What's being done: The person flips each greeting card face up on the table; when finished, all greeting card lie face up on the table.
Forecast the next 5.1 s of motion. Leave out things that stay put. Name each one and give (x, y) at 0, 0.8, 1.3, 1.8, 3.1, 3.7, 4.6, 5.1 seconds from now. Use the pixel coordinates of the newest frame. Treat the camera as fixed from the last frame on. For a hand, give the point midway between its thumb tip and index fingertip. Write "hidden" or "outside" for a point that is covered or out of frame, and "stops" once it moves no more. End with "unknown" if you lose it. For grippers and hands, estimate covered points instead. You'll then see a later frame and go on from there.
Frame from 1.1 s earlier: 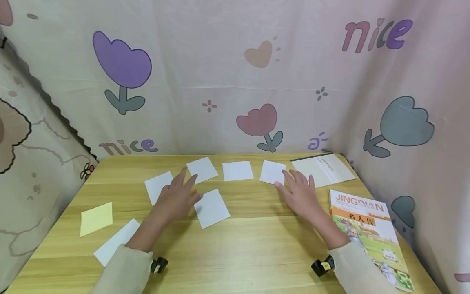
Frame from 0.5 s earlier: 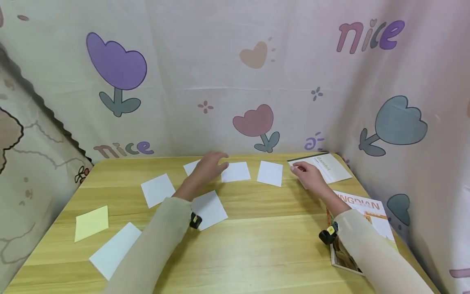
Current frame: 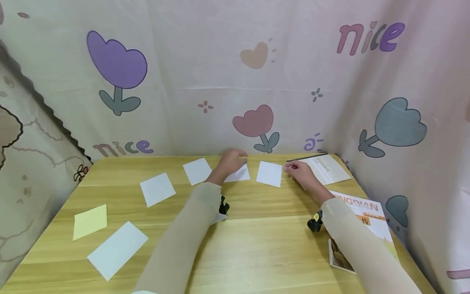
greeting card with red plum blossoms and black calligraphy: (269, 174) (269, 174) (269, 174) (270, 175) (270, 176) (271, 174) (262, 166) (254, 178)
left hand: (242, 158) (256, 162) (257, 163) (259, 164) (259, 164) (260, 161) (250, 149) (237, 161)
right hand: (282, 168) (280, 166) (278, 166) (278, 166) (278, 169) (279, 167) (271, 156) (264, 165)

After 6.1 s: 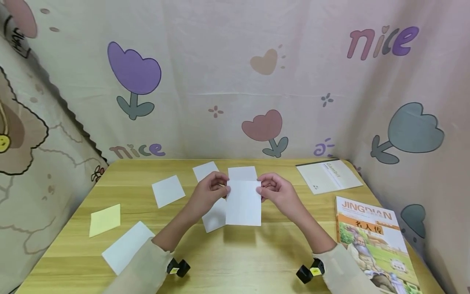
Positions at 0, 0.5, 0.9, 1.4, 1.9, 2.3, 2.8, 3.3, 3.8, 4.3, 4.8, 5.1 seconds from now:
greeting card with red plum blossoms and black calligraphy: (244, 203) (245, 205) (242, 214) (238, 213) (246, 200) (255, 190) (250, 194) (249, 197) (252, 202) (253, 215) (250, 211) (244, 197)
left hand: (225, 186) (226, 188) (230, 194) (231, 192) (234, 197) (237, 200) (232, 194) (224, 187) (230, 191) (246, 195) (240, 188) (226, 177)
right hand: (253, 187) (254, 188) (252, 198) (253, 202) (261, 191) (266, 183) (265, 183) (264, 183) (261, 185) (252, 195) (253, 193) (256, 186)

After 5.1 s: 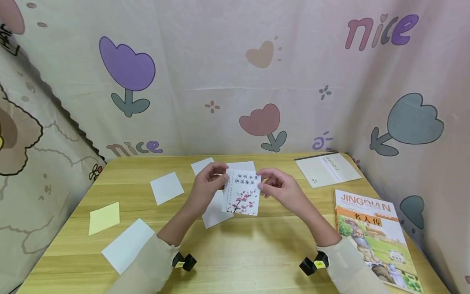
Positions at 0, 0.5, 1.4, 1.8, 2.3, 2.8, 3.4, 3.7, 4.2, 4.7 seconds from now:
greeting card with red plum blossoms and black calligraphy: (242, 193) (239, 173) (238, 188) (245, 192) (270, 194) (280, 182) (281, 179) stops
left hand: (223, 173) (211, 166) (220, 171) (224, 178) (249, 183) (260, 172) stops
right hand: (253, 182) (255, 178) (252, 183) (260, 182) (280, 182) (289, 173) stops

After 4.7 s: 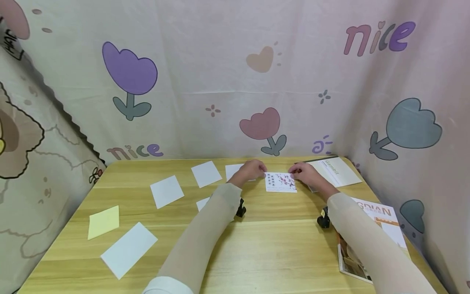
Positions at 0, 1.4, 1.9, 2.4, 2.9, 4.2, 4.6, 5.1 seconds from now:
greeting card with red plum blossoms and black calligraphy: (281, 182) (268, 185) stops
left hand: (262, 175) (218, 165) (221, 170) (221, 169) (221, 170) (221, 167) (219, 158) (218, 160)
right hand: (287, 175) (246, 163) (246, 165) (246, 166) (246, 166) (246, 164) (246, 159) (250, 163)

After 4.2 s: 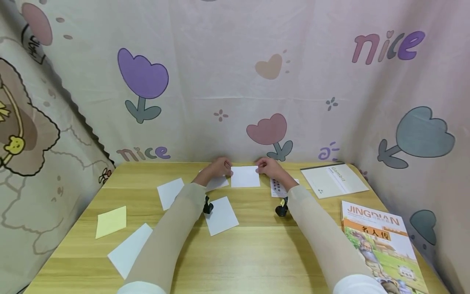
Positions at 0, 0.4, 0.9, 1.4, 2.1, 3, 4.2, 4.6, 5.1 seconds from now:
greeting card with pink carnations: (245, 176) (244, 171) (246, 176) (250, 189) (248, 199) (248, 209) (254, 203) (258, 206) (252, 188)
left hand: (227, 170) (226, 161) (225, 164) (225, 177) (225, 185) (230, 189) (248, 209) (244, 203) (231, 186)
right hand: (252, 168) (252, 163) (257, 167) (262, 177) (261, 189) (256, 203) (258, 194) (256, 192) (266, 184)

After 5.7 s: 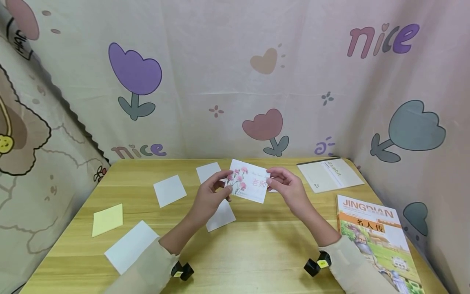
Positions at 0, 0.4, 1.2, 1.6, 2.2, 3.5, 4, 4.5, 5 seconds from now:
greeting card with pink carnations: (248, 181) (247, 188) (264, 204) (275, 207) (287, 213) stops
left hand: (227, 181) (227, 179) (244, 190) (254, 195) (269, 202) (269, 205) (269, 203) (250, 195) (221, 197)
right hand: (263, 178) (262, 181) (277, 191) (286, 195) (296, 203) (296, 205) (296, 204) (287, 190) (252, 194)

